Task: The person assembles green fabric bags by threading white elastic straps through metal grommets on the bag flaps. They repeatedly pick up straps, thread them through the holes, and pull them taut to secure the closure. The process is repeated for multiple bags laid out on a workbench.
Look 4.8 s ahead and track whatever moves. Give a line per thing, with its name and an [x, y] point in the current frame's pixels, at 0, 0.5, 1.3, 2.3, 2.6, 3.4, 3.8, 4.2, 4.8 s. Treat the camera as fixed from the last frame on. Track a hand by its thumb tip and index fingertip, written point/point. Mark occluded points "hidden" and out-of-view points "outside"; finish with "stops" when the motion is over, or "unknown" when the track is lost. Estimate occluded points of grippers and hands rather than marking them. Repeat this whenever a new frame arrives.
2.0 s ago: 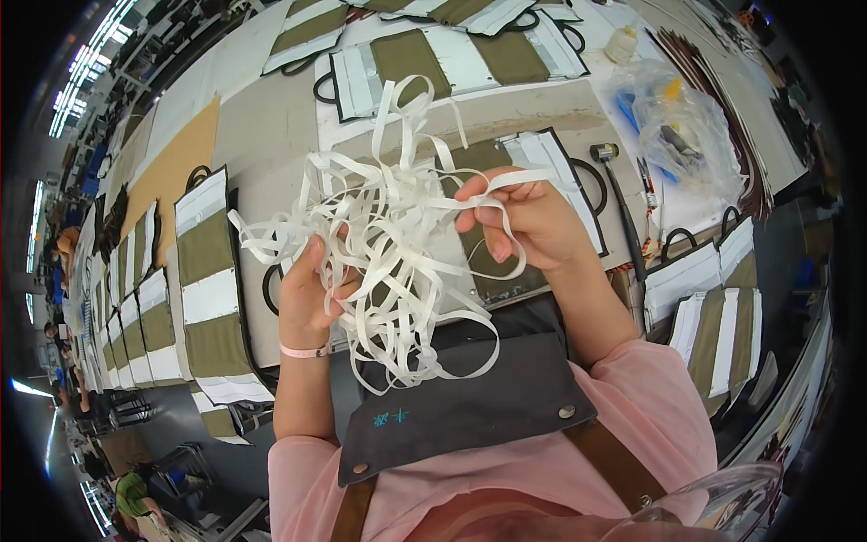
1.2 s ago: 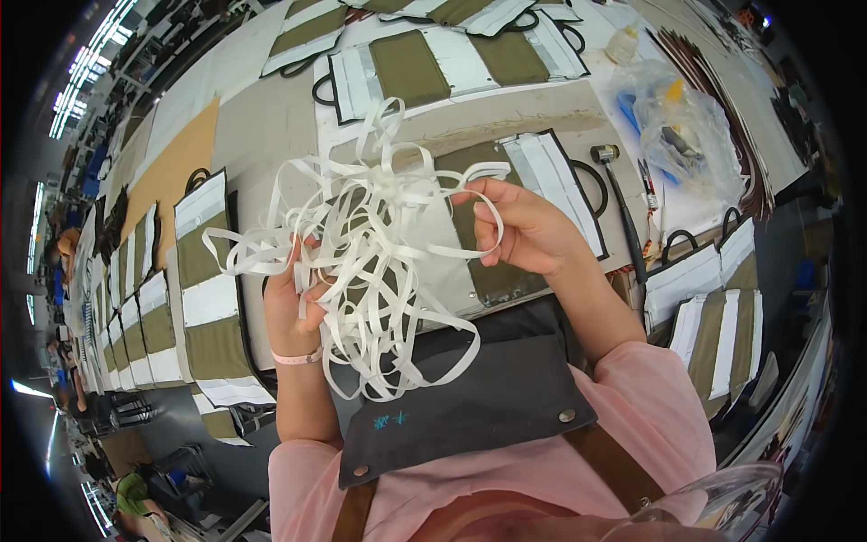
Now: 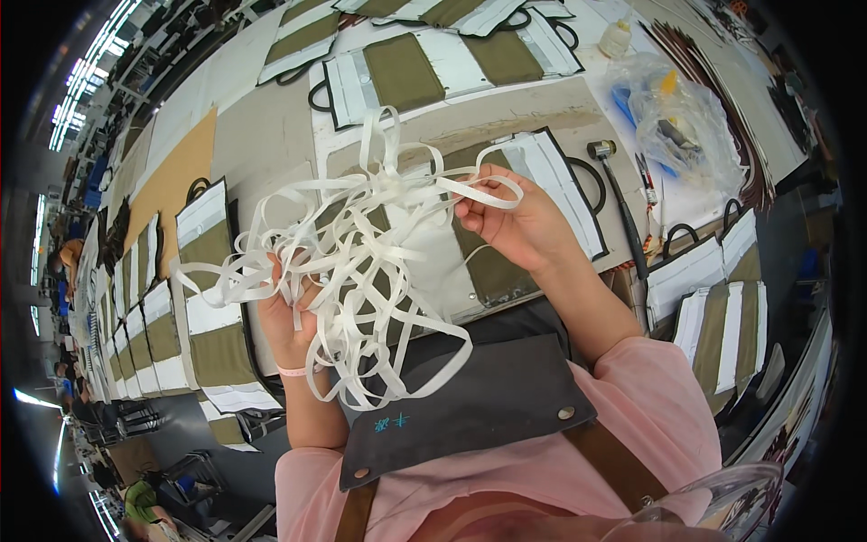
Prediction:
tangled bundle of white straps: [363, 257] [366, 252] [394, 243] [250, 208] [234, 69] [294, 117] stops
single white strap: [501, 198] [508, 188] [525, 172] [672, 208] [616, 200] [500, 238] [492, 246] [497, 251] [491, 233]
left hand: [267, 264]/[279, 249] [265, 247]/[269, 235] [314, 235]/[332, 224] [139, 223]/[158, 207] [144, 90]/[163, 73] [383, 176]/[375, 166] [397, 146]/[384, 151] [396, 153]/[380, 153] [503, 250]/[498, 188]
right hand: [481, 188]/[479, 182] [506, 175]/[495, 179] [541, 160]/[535, 130] [673, 112]/[667, 123] [631, 140]/[610, 158] [533, 204]/[522, 221] [524, 215]/[512, 228] [526, 211]/[511, 227] [496, 231]/[491, 225]

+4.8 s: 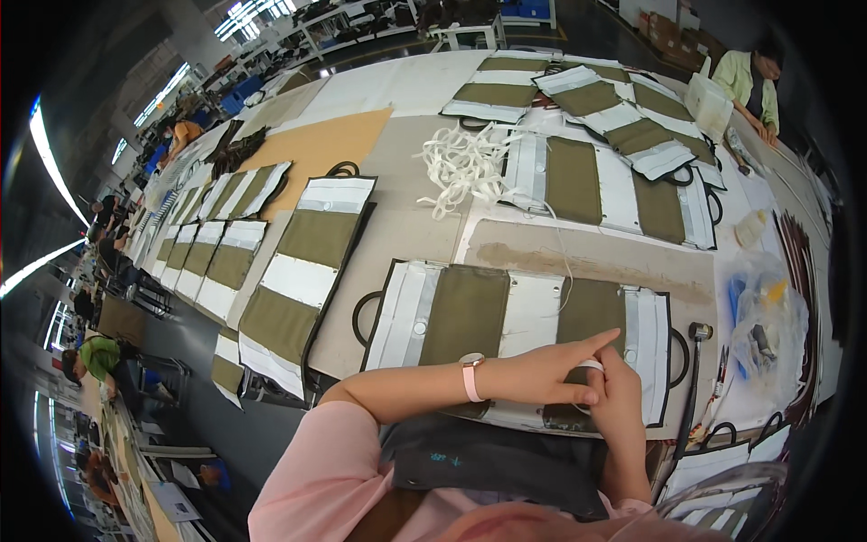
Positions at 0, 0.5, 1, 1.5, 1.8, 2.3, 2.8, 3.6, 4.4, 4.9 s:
single white strap: [589, 369] [542, 371] [488, 278] [520, 275] [542, 375] [613, 355] [618, 394] [501, 369] [428, 333] [412, 309]
green and white striped bag panel: [530, 336] [530, 336] [530, 336] [530, 336] [530, 336] [534, 348] [524, 385] stops
left hand: [594, 388]/[616, 333] [447, 363]/[463, 357] [423, 326]/[420, 323] [426, 318]/[434, 304] [447, 360]/[457, 353] [410, 337]/[416, 311] [351, 357]/[362, 330] [435, 346]/[447, 348] [412, 336]/[415, 319] [415, 347]/[417, 316]
right hand: [593, 367]/[590, 360] [630, 385]/[631, 387] [562, 299]/[561, 303] [621, 238]/[623, 240] [656, 353]/[655, 338] [642, 349]/[641, 350] [661, 396]/[659, 404] [502, 382]/[504, 370] [437, 335]/[439, 333] [420, 305]/[429, 310]

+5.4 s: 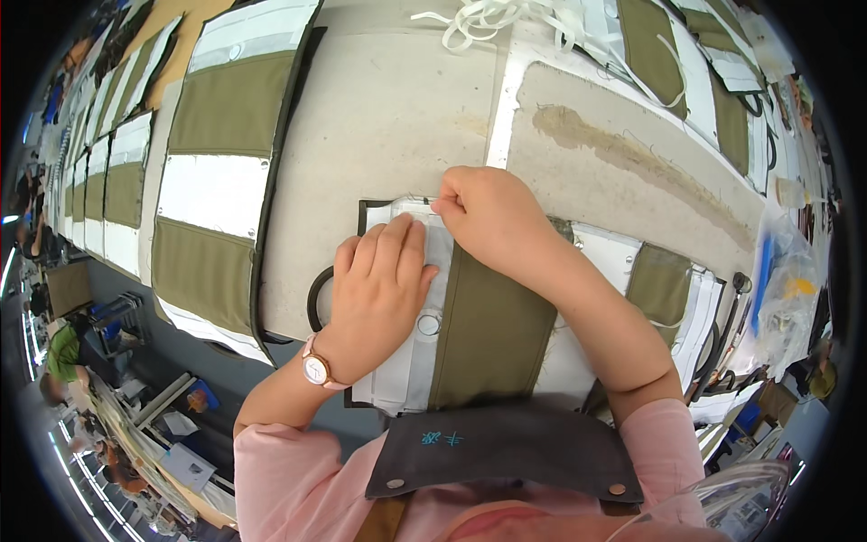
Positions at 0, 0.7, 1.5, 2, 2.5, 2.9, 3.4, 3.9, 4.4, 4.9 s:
single white strap: [427, 210] [453, 216] [454, 214] [540, 228] [540, 228] [538, 228] [536, 229] [534, 228] [575, 239] [573, 235]
left hand: [421, 271]/[422, 224] [421, 266]/[416, 213] [419, 264]/[433, 216] [445, 271]/[438, 213] [440, 272]/[446, 212] [457, 274]/[476, 217] [464, 275]/[474, 215] [484, 285]/[498, 222] [515, 286]/[529, 224] [512, 291]/[536, 235]
right hand: [442, 203]/[456, 210] [487, 236]/[471, 228] [486, 228]/[471, 220] [568, 234]/[577, 240] [565, 232]/[579, 246] [560, 231]/[574, 243] [560, 232]/[571, 243] [558, 230]/[567, 240] [611, 262]/[604, 246] [608, 258]/[593, 249]

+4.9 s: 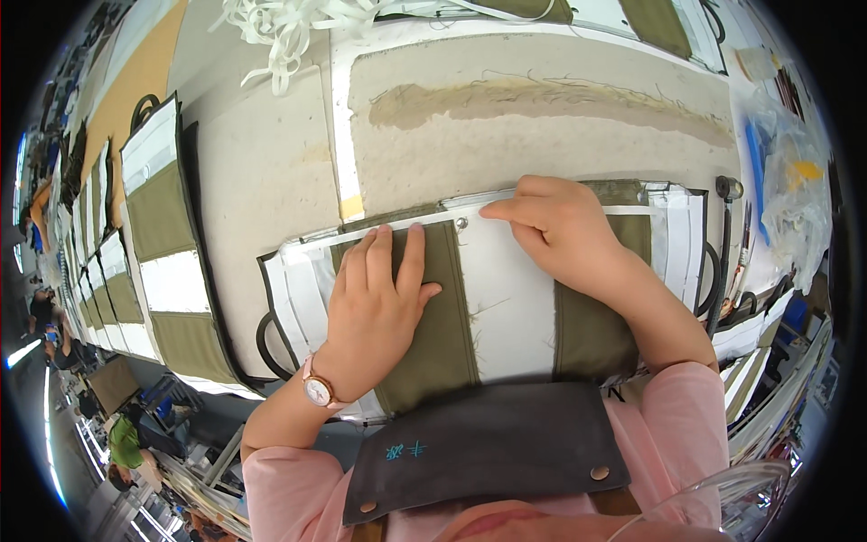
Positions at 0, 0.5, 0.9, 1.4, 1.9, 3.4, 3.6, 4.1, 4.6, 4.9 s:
single white strap: [467, 211] [469, 212] [500, 203] [515, 204] [523, 203] [550, 196] [562, 197] [563, 196] [566, 195] [595, 191]
left hand: [428, 288]/[421, 229] [431, 285]/[446, 225] [439, 267]/[457, 214] [448, 253]/[475, 207] [484, 250]/[529, 218] [530, 253]/[548, 205] [535, 252]/[556, 203] [531, 240]/[553, 201] [553, 229]/[582, 196] [570, 241]/[593, 198]
right hand: [519, 222]/[496, 218] [516, 218]/[492, 214] [559, 205]/[575, 207] [575, 193]/[593, 199] [573, 192]/[592, 195] [607, 201]/[626, 207] [629, 197]/[638, 205] [625, 191]/[635, 198] stops

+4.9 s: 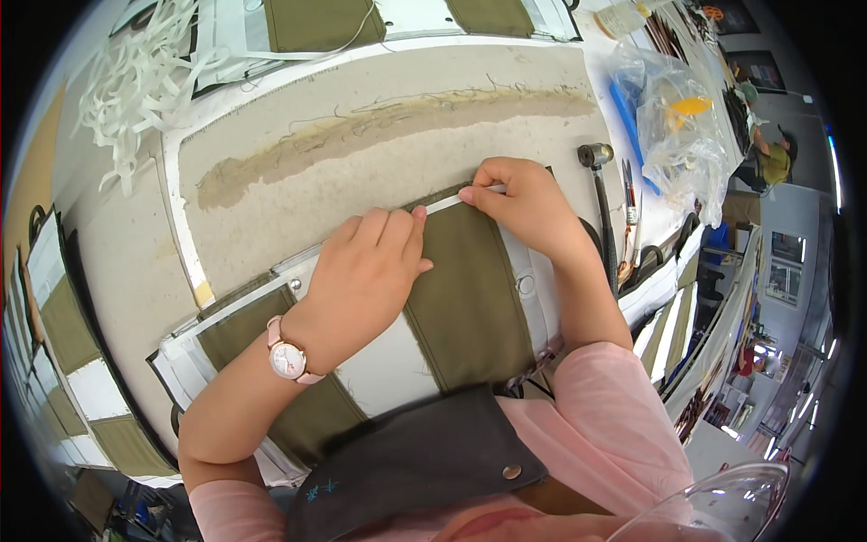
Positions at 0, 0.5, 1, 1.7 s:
single white strap: [433, 207] [451, 202] [461, 199] [446, 203]
left hand: [417, 266]/[428, 217] [419, 245]/[441, 211] [424, 239]/[443, 208] [436, 230]/[467, 200]
right hand: [467, 196]/[482, 200] [476, 193]/[491, 185] [507, 188]/[517, 195] [524, 194]/[530, 184]

